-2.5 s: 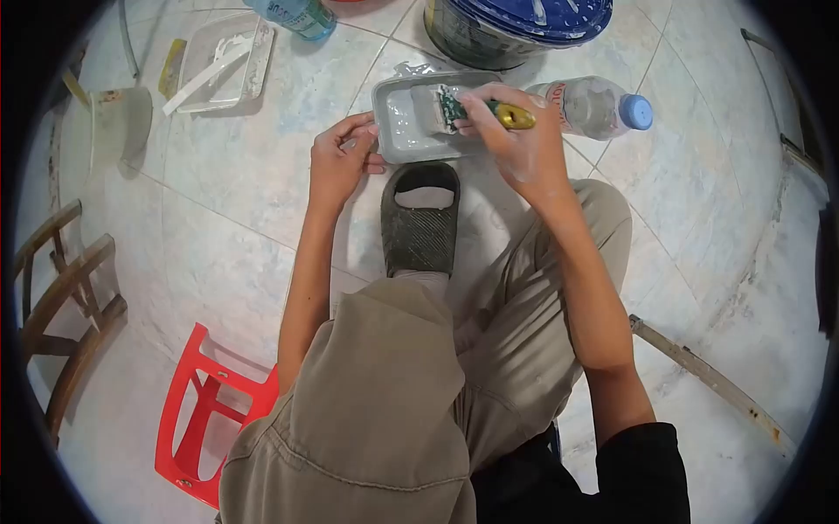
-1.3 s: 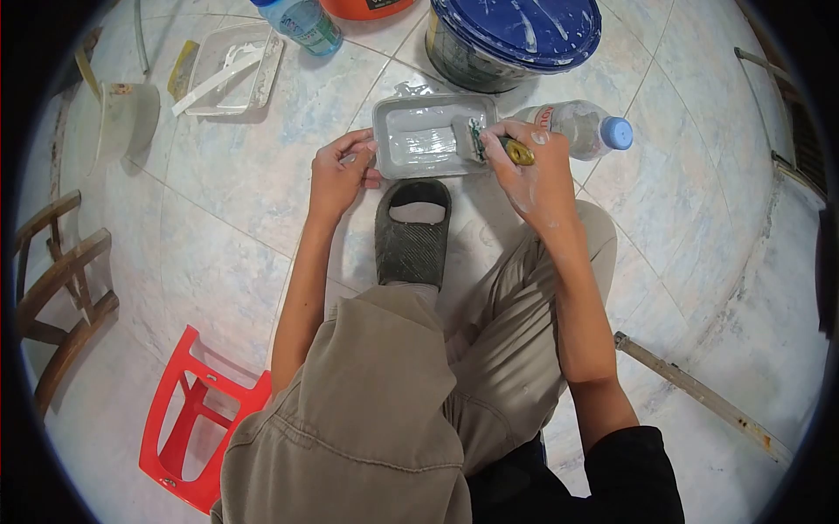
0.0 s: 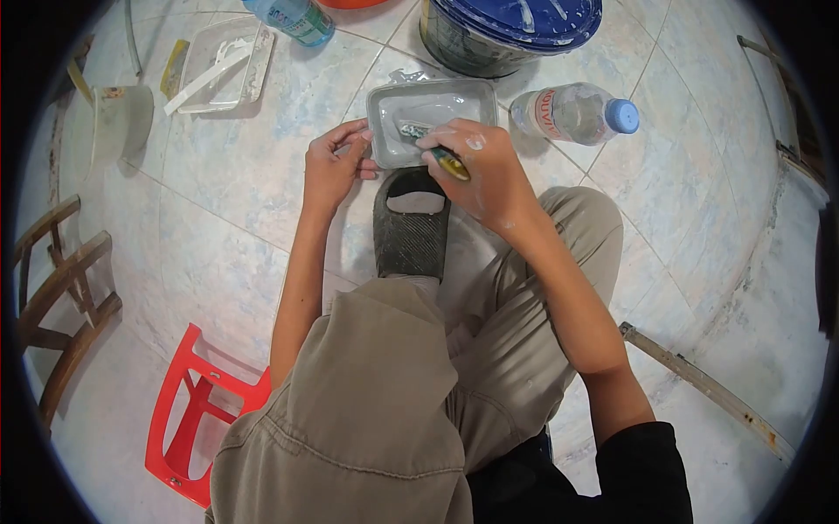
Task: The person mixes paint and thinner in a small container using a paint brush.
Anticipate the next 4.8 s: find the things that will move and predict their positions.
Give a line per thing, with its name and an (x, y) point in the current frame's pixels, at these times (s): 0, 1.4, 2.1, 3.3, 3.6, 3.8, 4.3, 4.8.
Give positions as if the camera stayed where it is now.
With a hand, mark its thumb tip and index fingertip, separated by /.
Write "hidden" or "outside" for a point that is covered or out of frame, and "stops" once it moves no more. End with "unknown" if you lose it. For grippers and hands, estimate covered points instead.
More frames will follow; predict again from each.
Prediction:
paint brush with green and yellow handle: (430, 147) (495, 120) (460, 132) (469, 125) (481, 125) (487, 123) (494, 120) (501, 116)
right hand: (432, 161)/(428, 144) (490, 119)/(495, 108) (453, 139)/(464, 129) (461, 124)/(471, 119) (476, 125)/(486, 116) (479, 123)/(486, 115) (487, 121)/(492, 113) (493, 121)/(498, 111)

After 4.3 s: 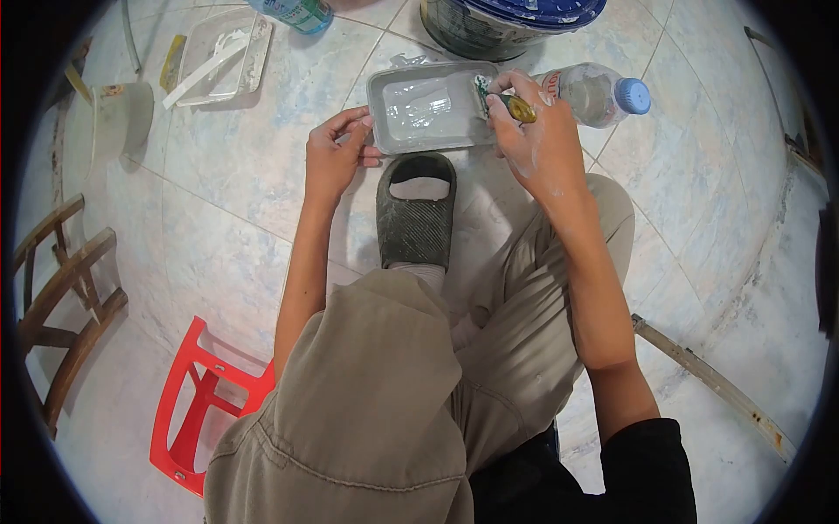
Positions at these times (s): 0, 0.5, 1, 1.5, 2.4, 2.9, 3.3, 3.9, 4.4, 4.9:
paint brush with green and yellow handle: (499, 101) (506, 97) (507, 99) (502, 96) (483, 105) (507, 116) (497, 121) (448, 128) (438, 135) (435, 139)
right hand: (492, 103)/(497, 95) (498, 102)/(503, 92) (499, 104)/(502, 93) (497, 103)/(500, 95) (483, 113)/(483, 101) (504, 114)/(505, 115) (487, 134)/(495, 127) (451, 153)/(453, 144) (441, 158)/(442, 150) (441, 163)/(440, 155)

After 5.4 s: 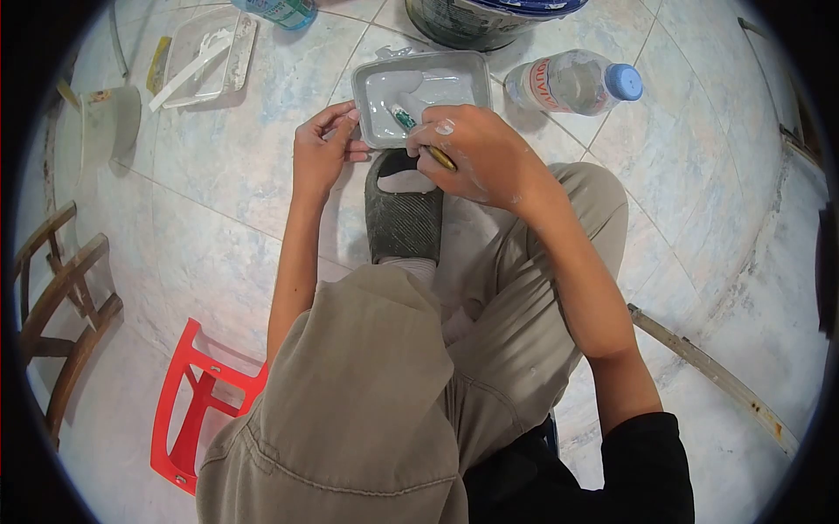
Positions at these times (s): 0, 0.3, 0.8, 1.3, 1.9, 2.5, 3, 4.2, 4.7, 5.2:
paint brush with green and yellow handle: (419, 135) (416, 136) (416, 142) (416, 147) (416, 154) (418, 157) (420, 161) (446, 138) (430, 139) (418, 116)
right hand: (426, 159)/(428, 153) (424, 162)/(427, 156) (425, 164)/(419, 155) (428, 169)/(421, 162) (433, 175)/(417, 165) (433, 182)/(416, 169) (441, 194)/(417, 178) (473, 163)/(449, 154) (453, 155)/(431, 152) (441, 144)/(422, 129)

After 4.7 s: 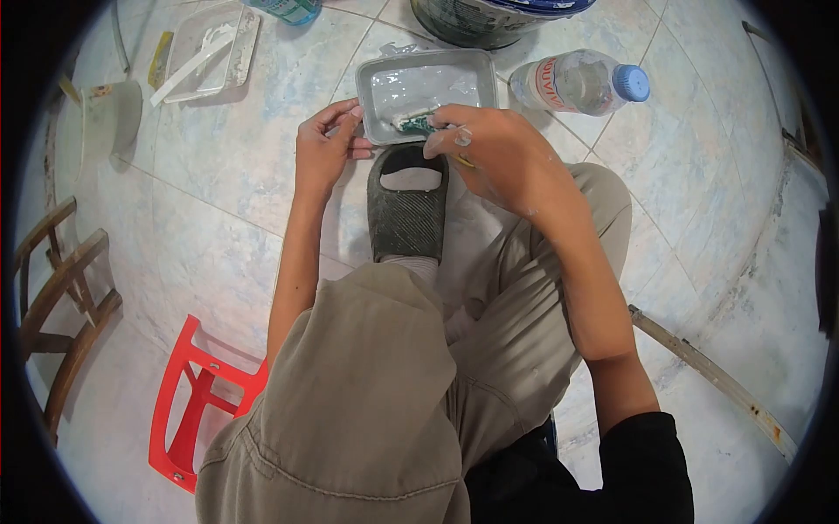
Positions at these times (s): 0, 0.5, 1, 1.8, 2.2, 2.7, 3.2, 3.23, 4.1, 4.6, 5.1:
paint brush with green and yellow handle: (435, 136) (424, 113) (420, 102) (426, 94) (435, 91) (453, 94) (477, 97) (477, 97) (494, 98) (486, 107) (481, 108)
right hand: (459, 153)/(436, 150) (446, 141)/(427, 127) (442, 128)/(421, 115) (447, 115)/(426, 105) (448, 112)/(437, 95) (456, 118)/(456, 97) (469, 113)/(480, 101) (469, 113)/(481, 101) (487, 111)/(502, 97) (475, 115)/(495, 102) (449, 104)/(502, 104)

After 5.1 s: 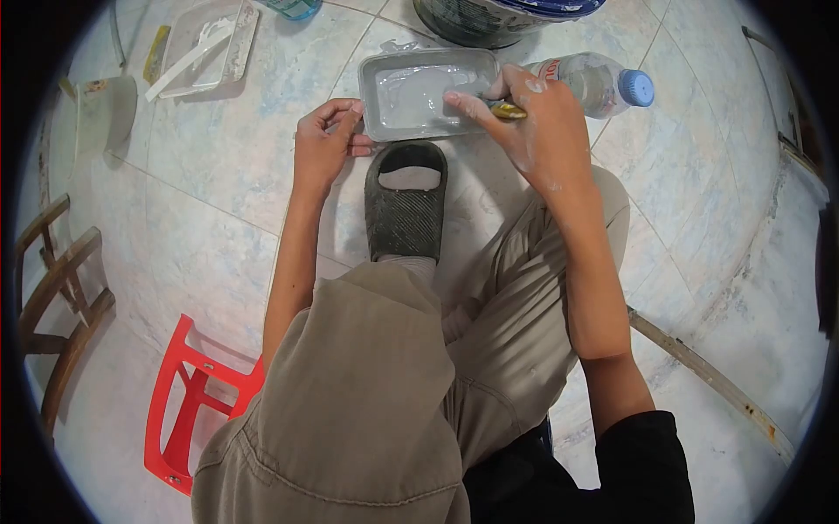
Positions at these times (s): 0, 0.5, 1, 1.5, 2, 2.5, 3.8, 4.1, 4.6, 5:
paint brush with green and yellow handle: (485, 107) (485, 97) (465, 106) (445, 103) (440, 104) (442, 100) (431, 79) (432, 72) (448, 68) (471, 81)
right hand: (453, 102)/(506, 103) (469, 91)/(500, 97) (455, 99)/(460, 97) (442, 101)/(435, 93) (421, 101)/(423, 110) (415, 93)/(422, 102) (427, 89)/(434, 68) (432, 83)/(440, 66) (447, 78)/(465, 72) (474, 86)/(470, 76)

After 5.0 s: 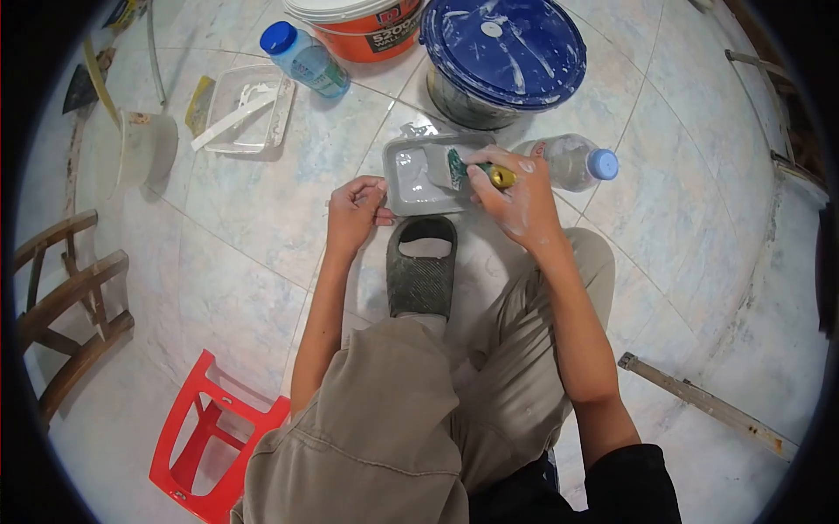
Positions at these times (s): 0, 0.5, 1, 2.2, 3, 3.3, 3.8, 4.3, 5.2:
paint brush with green and yellow handle: (472, 170) (457, 178) (486, 165) (490, 184) (472, 191) (476, 189) (464, 187) (488, 187) (448, 191)
right hand: (474, 176)/(471, 166) (455, 176)/(451, 173) (484, 165)/(485, 150) (483, 190)/(494, 178) (468, 199)/(474, 186) (468, 200)/(471, 185) (458, 189)/(468, 180) (481, 191)/(484, 178) (441, 220)/(447, 195)

